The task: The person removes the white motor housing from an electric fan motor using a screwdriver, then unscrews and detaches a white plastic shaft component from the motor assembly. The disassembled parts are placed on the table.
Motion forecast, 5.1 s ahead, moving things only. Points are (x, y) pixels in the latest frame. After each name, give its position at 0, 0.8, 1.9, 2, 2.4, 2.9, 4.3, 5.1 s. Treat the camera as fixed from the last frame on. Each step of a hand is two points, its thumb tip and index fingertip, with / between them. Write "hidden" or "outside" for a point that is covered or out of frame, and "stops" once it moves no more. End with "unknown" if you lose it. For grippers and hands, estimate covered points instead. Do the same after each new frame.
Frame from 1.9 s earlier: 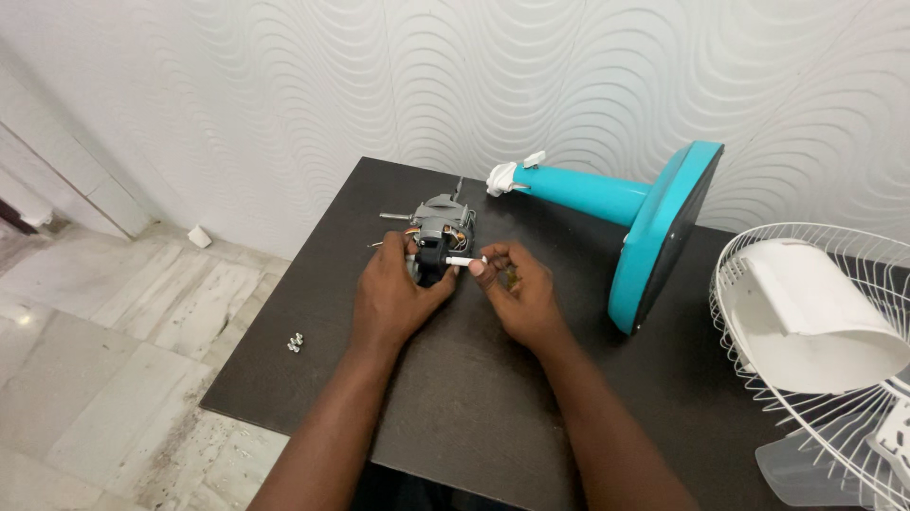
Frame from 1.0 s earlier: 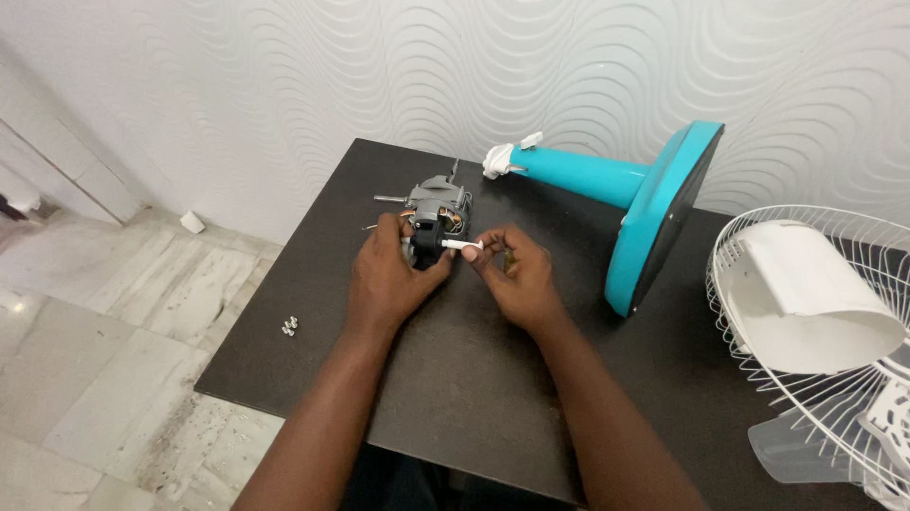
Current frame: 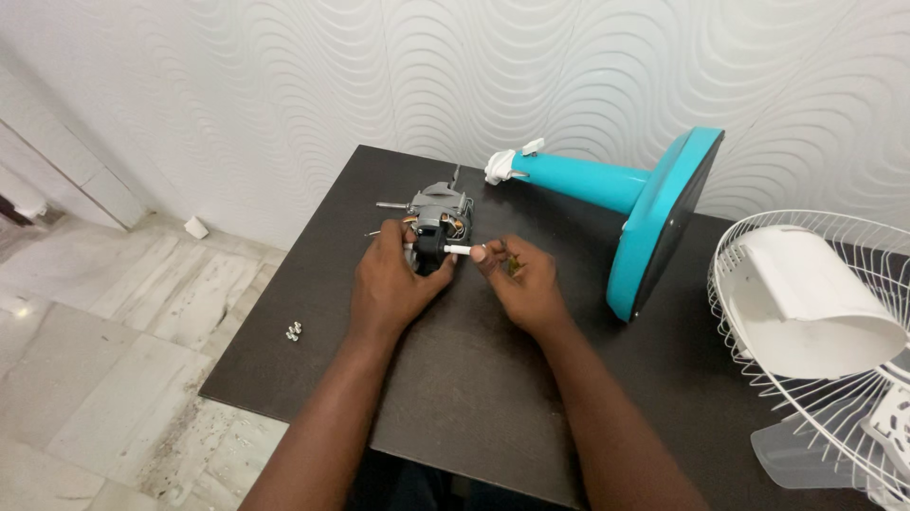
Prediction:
white plastic shaft knob: (465, 250) (469, 254) (495, 267) (503, 272) (543, 318) (608, 344) (691, 359) (709, 357)
yellow-handled screwdriver: (513, 264) (512, 265) (514, 270) (518, 273) (565, 325) (636, 360) (727, 367) (746, 374)
left hand: (452, 259)/(408, 239) (452, 260)/(409, 240) (436, 258)/(398, 229) (438, 258)/(399, 226) (447, 266)/(408, 214) (537, 310)/(533, 280) (665, 380)/(699, 367) (669, 373)/(675, 368)
right hand: (474, 254)/(484, 260) (471, 260)/(476, 254) (498, 273)/(511, 267) (508, 281)/(518, 281) (551, 331)/(567, 332) (625, 358)/(637, 357) (709, 371)/(723, 379) (722, 366)/(730, 372)

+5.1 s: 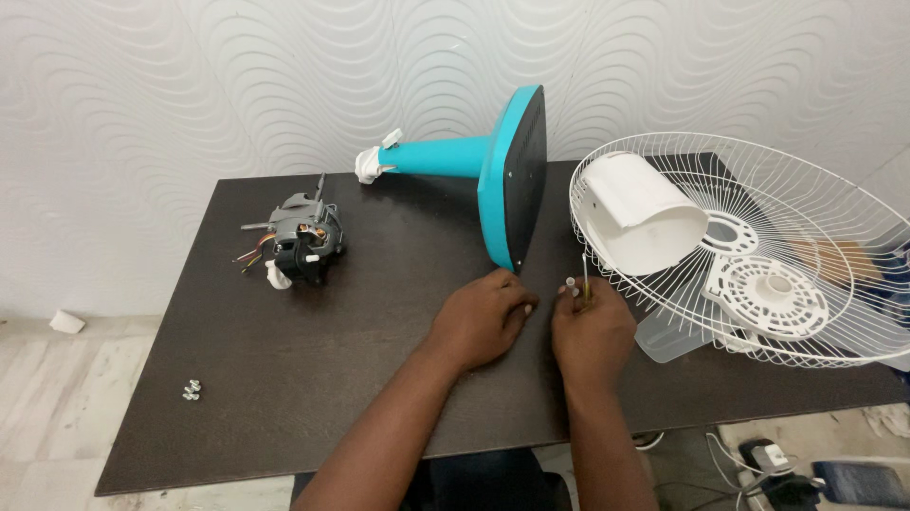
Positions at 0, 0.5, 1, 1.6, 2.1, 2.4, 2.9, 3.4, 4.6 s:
white plastic shaft knob: (569, 285) (560, 291) (555, 296) (543, 296) stops
yellow-handled screwdriver: (586, 288) (577, 289) (576, 290) (518, 319) (468, 319) (393, 306) (363, 270) (370, 260) (374, 248)
left hand: (526, 308)/(532, 302) (526, 308)/(532, 300) (523, 308)/(528, 301) (449, 302)/(448, 294) (281, 230)/(276, 228) (243, 230)/(246, 237) (243, 233)/(259, 252) (293, 244)/(294, 265) (302, 257)/(260, 219)
right hand: (567, 288)/(575, 291) (567, 297)/(573, 282) (561, 296)/(574, 286) (505, 316)/(516, 312) (467, 320)/(478, 309) (399, 309)/(406, 298) (345, 278)/(359, 268) (350, 273)/(355, 247) (347, 260)/(358, 221)

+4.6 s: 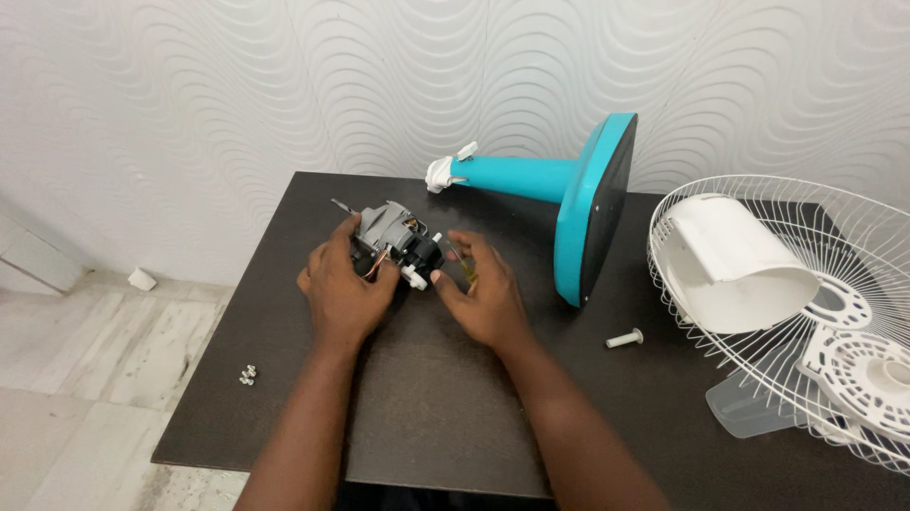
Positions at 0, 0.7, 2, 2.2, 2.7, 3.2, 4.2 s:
grey fan motor assembly: (397, 237) (407, 236) (407, 235) (407, 235) (406, 237) (406, 238) (416, 244)
yellow-handled screwdriver: (465, 265) (446, 291) (444, 283) (447, 282) (453, 281) (474, 285) (516, 376)
black plastic gearbox cover: (429, 250) (413, 265) (429, 281) (432, 279) (439, 274) (459, 294) (513, 332)
left hand: (388, 263)/(354, 219) (386, 246)/(375, 217) (374, 247)/(373, 222) (350, 245)/(353, 235) (349, 245)/(359, 262) (363, 249)/(361, 258) (504, 350)/(501, 319)
right hand: (436, 274)/(452, 236) (412, 296)/(424, 257) (419, 296)/(423, 260) (427, 295)/(434, 261) (432, 283)/(440, 258) (460, 304)/(473, 278) (509, 378)/(530, 334)

